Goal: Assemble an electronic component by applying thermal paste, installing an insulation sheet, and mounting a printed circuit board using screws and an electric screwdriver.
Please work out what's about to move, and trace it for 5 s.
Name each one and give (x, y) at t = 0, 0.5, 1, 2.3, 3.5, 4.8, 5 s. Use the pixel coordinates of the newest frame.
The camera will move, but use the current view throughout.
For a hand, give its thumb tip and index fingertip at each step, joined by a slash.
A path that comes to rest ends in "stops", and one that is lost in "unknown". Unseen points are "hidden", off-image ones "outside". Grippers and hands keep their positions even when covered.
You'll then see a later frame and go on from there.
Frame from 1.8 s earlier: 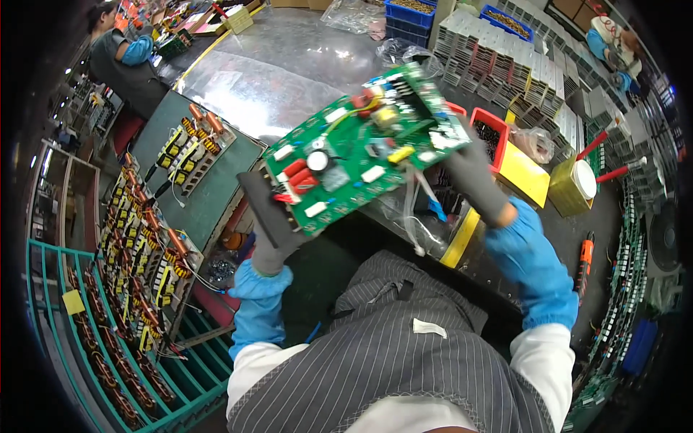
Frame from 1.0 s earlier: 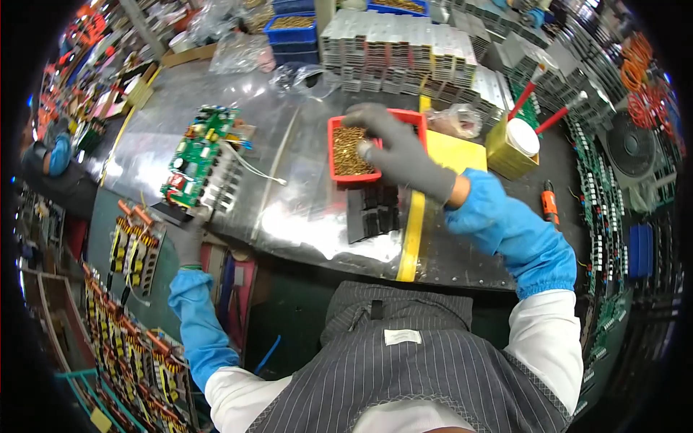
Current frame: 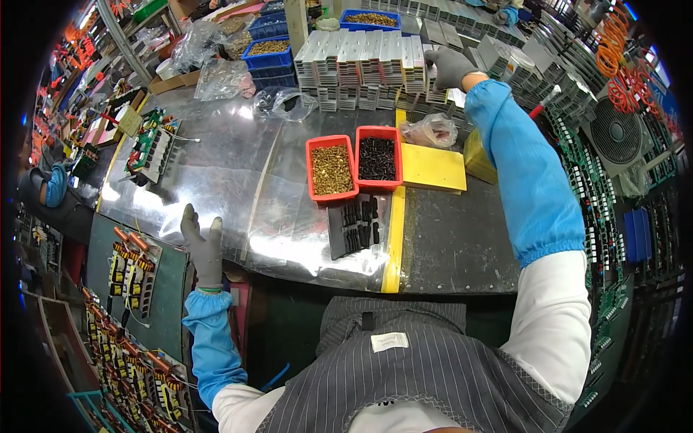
aluminium heat sink bar: hidden (446, 214) (448, 239) (458, 253) (458, 253) hidden hidden
aluminium heat sink bar: hidden (459, 195) (453, 217) (458, 219) (458, 219) hidden hidden
green circuit board with copper coils and cables: hidden hidden hidden hidden (218, 186) (483, 238) (477, 237)
left hand: (216, 221)/(189, 206) (355, 247)/(335, 202) (422, 250)/(411, 210) (288, 219)/(267, 196) (197, 218)/(186, 193) (421, 207)/(416, 178) (413, 225)/(411, 206)
right hand: (440, 88)/(429, 62) (496, 236)/(476, 233) (467, 267)/(490, 224) (495, 269)/(505, 228) (527, 232)/(535, 208) (528, 225)/(531, 222) (541, 241)/(542, 233)

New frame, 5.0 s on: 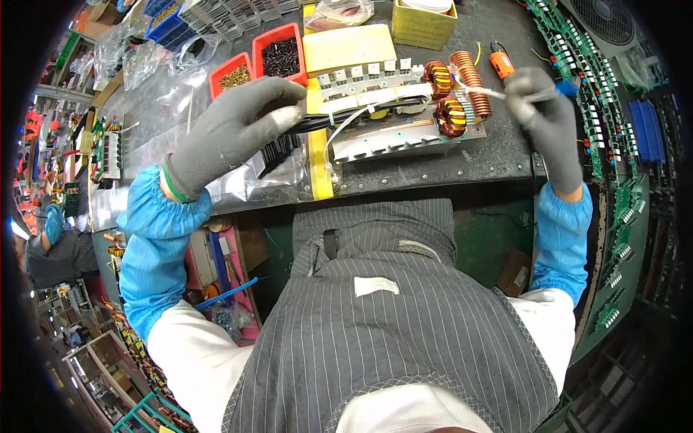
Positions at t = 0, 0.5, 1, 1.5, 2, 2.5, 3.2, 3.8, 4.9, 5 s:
green circuit board with copper coils and cables: (398, 109) (396, 110) (374, 113) (378, 111) (387, 110) (384, 114) (396, 109) (396, 108) (391, 116) (390, 117)
left hand: (295, 116)/(300, 96) (316, 126)/(331, 104) (326, 142)/(338, 86) (327, 137)/(337, 85) (350, 121)/(349, 104) (342, 137)/(338, 97) (303, 148)/(323, 96) (308, 139)/(321, 94) (309, 146)/(318, 99) (309, 148)/(319, 100)
right hand: (510, 106)/(509, 95) (442, 185)/(418, 171) (381, 112)/(371, 97) (355, 136)/(344, 115) (378, 114)/(369, 84) (390, 125)/(375, 94) (491, 105)/(451, 91) (500, 104)/(469, 73) (398, 85)/(371, 72) (406, 75)/(388, 64)

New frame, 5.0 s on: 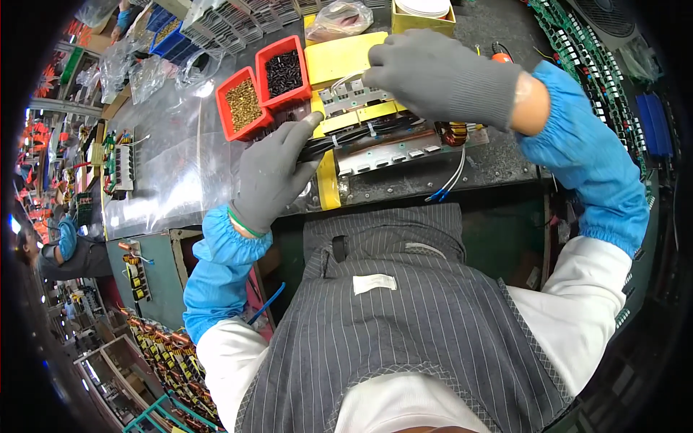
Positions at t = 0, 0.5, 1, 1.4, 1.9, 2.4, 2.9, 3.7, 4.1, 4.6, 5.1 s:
green circuit board with copper coils and cables: (390, 128) (398, 115) (413, 107) (492, 117) (459, 112) (440, 113) (444, 117) (426, 123) (435, 123) stops
left hand: (313, 161)/(319, 115) (305, 157)/(312, 114) (292, 110)/(290, 73) (369, 60)/(370, 31) (348, 124)/(338, 108) (345, 143)/(337, 129) (360, 167)/(355, 136) (373, 160)/(372, 109) (326, 102)/(322, 84) (344, 136)/(333, 129) (258, 91)/(256, 80)
right hand: (403, 84)/(385, 75) (479, 98)/(457, 84) (491, 118)/(485, 100) (572, 146)/(552, 114) (523, 102)/(505, 97) (495, 91)/(489, 87) (488, 94)/(482, 93) (482, 100)/(471, 100) (487, 100)/(473, 101) (488, 100)/(479, 97) (487, 100)/(479, 100)

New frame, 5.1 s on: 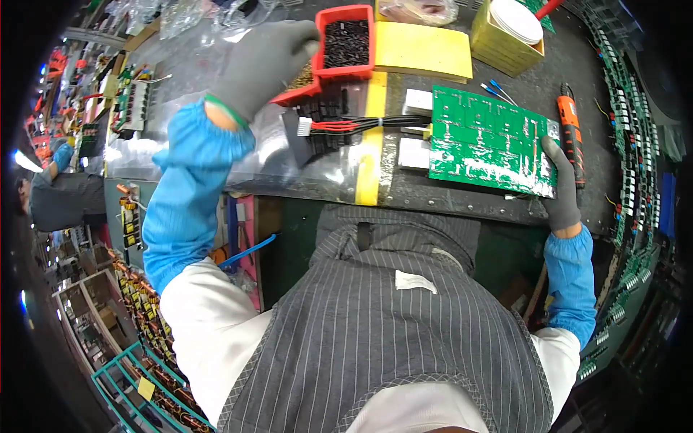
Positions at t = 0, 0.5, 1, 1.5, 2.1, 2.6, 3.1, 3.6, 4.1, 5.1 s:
orange and black electric screwdriver: (571, 132) (571, 132) (571, 132) (571, 132) (571, 132) (571, 132) (574, 127) (641, 173) (615, 151) (612, 160)
left hand: (316, 55)/(315, 43) (310, 80)/(313, 59) (269, 52)/(288, 52) (270, 54)/(284, 52) (487, 137)/(509, 117) (439, 151)/(447, 129) (437, 147)/(459, 124) (447, 143)/(468, 115) (467, 133)/(472, 117) (474, 137)/(469, 125)
right hand: (546, 141)/(536, 135) (546, 139)/(536, 132) (548, 139)/(536, 133) (547, 139)/(535, 131) (543, 138)/(529, 130) (548, 134)/(525, 133) (561, 149)/(578, 134) (666, 191)/(661, 129) (630, 111)/(620, 104) (655, 148)/(649, 126)

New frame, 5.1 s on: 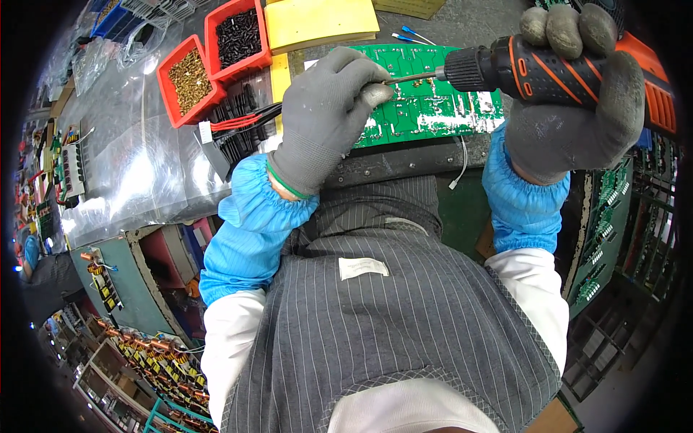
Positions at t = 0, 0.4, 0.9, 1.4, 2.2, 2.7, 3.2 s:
orange and black electric screwdriver: (563, 74) (550, 46) (500, 12) (462, 11) (588, 71) (565, 74) (550, 58)
brass screw: (384, 82) (380, 83) (408, 58) (404, 59) hidden hidden hidden
left hand: (391, 92)/(382, 80) (391, 94)/(378, 74) (378, 89)/(372, 65) (378, 91)/(372, 66) (393, 99)/(390, 70) (392, 106)/(390, 84) (386, 106)/(377, 84)

